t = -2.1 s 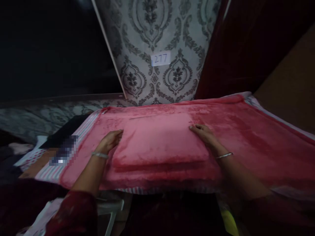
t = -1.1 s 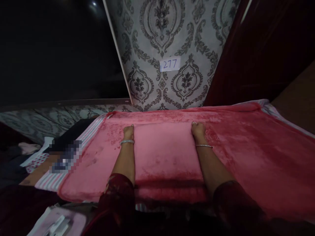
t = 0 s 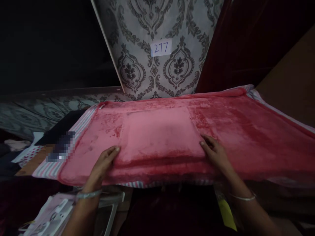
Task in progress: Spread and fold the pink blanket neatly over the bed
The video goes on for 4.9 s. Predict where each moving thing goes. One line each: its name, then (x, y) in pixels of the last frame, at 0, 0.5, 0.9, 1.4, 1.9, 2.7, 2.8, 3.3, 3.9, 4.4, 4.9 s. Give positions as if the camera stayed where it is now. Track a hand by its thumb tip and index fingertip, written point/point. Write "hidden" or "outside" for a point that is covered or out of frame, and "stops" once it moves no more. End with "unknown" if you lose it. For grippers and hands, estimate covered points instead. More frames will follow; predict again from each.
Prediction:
left hand: (123, 150)/(120, 154) (120, 158)/(120, 160) (119, 160)/(119, 161) (119, 161)/(120, 163) (114, 159)/(116, 163) (168, 158)/(172, 143) (168, 158)/(172, 142) (169, 158)/(172, 143) (160, 163)/(162, 149) (159, 165)/(162, 150) (150, 165)/(149, 150)
right hand: (200, 141)/(198, 136) (206, 145)/(207, 148) (206, 147)/(208, 142) (200, 159)/(203, 143) (206, 155)/(202, 145) (161, 134)/(153, 127) (161, 127)/(154, 120) (164, 113)/(161, 109) (143, 144)/(133, 139) (141, 118)/(138, 116) (133, 143)/(126, 140)

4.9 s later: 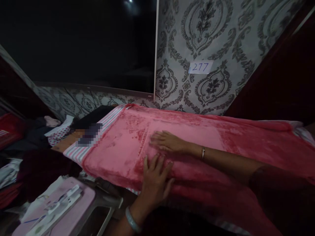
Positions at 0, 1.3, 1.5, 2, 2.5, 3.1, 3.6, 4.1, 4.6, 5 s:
left hand: (170, 177)/(173, 162) (165, 176)/(167, 161) (165, 169)/(171, 154) (186, 136)/(188, 129) (177, 122)/(176, 120) (212, 139)/(217, 134) (207, 124)/(203, 123) (176, 136)/(173, 133) (145, 161)/(142, 160) (145, 160)/(144, 164)
right hand: (157, 149)/(149, 143) (171, 153)/(164, 142) (188, 170)/(178, 154) (185, 174)/(176, 158) (186, 172)/(177, 157) (197, 169)/(191, 154) (198, 168)/(191, 153) (258, 184)/(250, 180) (239, 186)/(239, 187) (240, 184)/(243, 188)

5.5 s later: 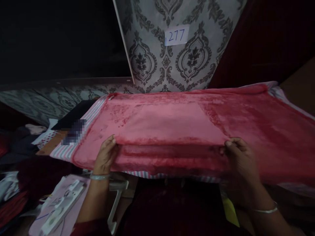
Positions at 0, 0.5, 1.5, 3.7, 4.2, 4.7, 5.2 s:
folded pink plush blanket: (168, 127) (167, 130) (163, 128) (162, 130) (164, 130) stops
left hand: (118, 141)/(119, 137) (126, 142)/(123, 145) (126, 140)/(124, 139) (138, 102)/(135, 103) (136, 103)/(133, 103) (134, 122)/(131, 122) (131, 134)/(128, 127)
right hand: (223, 142)/(227, 144) (214, 145)/(216, 149) (213, 141)/(217, 148) (190, 104)/(192, 104) (194, 104)/(195, 105) (198, 118)/(201, 119) (208, 137)/(212, 124)

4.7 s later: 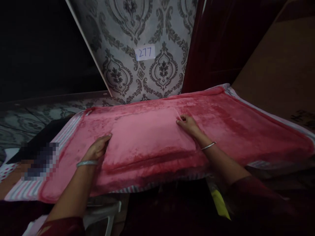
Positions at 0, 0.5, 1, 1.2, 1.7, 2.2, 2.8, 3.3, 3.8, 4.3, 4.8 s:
folded pink plush blanket: (147, 138) (148, 137) (149, 136) (149, 136) (150, 136) (149, 131) (149, 134) (149, 134) (151, 135) (151, 137) (149, 134)
left hand: (115, 136)/(112, 137) (112, 150)/(109, 143) (116, 169)/(112, 155) (117, 170)/(114, 156) (111, 167)/(113, 157) (117, 115)/(113, 108) (114, 149)/(112, 145) (117, 159)/(112, 165) (110, 158)/(110, 165) (107, 157)/(108, 152) (107, 155)/(107, 152)
right hand: (177, 122)/(179, 123) (186, 138)/(188, 126) (187, 152)/(186, 137) (189, 153)/(185, 138) (193, 148)/(186, 135) (170, 106)/(170, 96) (187, 132)/(184, 128) (186, 143)/(185, 134) (189, 144)/(187, 139) (187, 142)/(185, 137) (188, 142)/(184, 136)

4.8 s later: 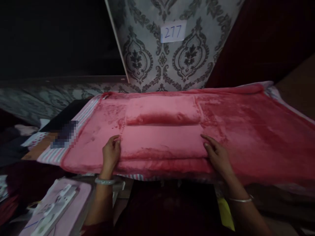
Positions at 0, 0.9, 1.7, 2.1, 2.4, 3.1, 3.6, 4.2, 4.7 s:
folded pink plush blanket: (162, 127) (162, 127) (162, 127) (162, 127) (162, 128) (161, 128) (163, 130) (161, 134) (165, 134)
left hand: (119, 140)/(119, 136) (118, 138)/(114, 133) (156, 145)/(154, 132) (129, 141)/(125, 133) (135, 126)/(132, 116) (133, 101)/(129, 97) (122, 146)/(121, 137) (119, 144)/(120, 143) (121, 144)/(125, 142)
right hand: (205, 143)/(201, 136) (208, 143)/(202, 137) (174, 144)/(171, 133) (196, 140)/(195, 130) (190, 124)/(188, 115) (192, 103)/(195, 94) (210, 141)/(212, 133) (210, 147)/(208, 143) (205, 149)/(209, 148)

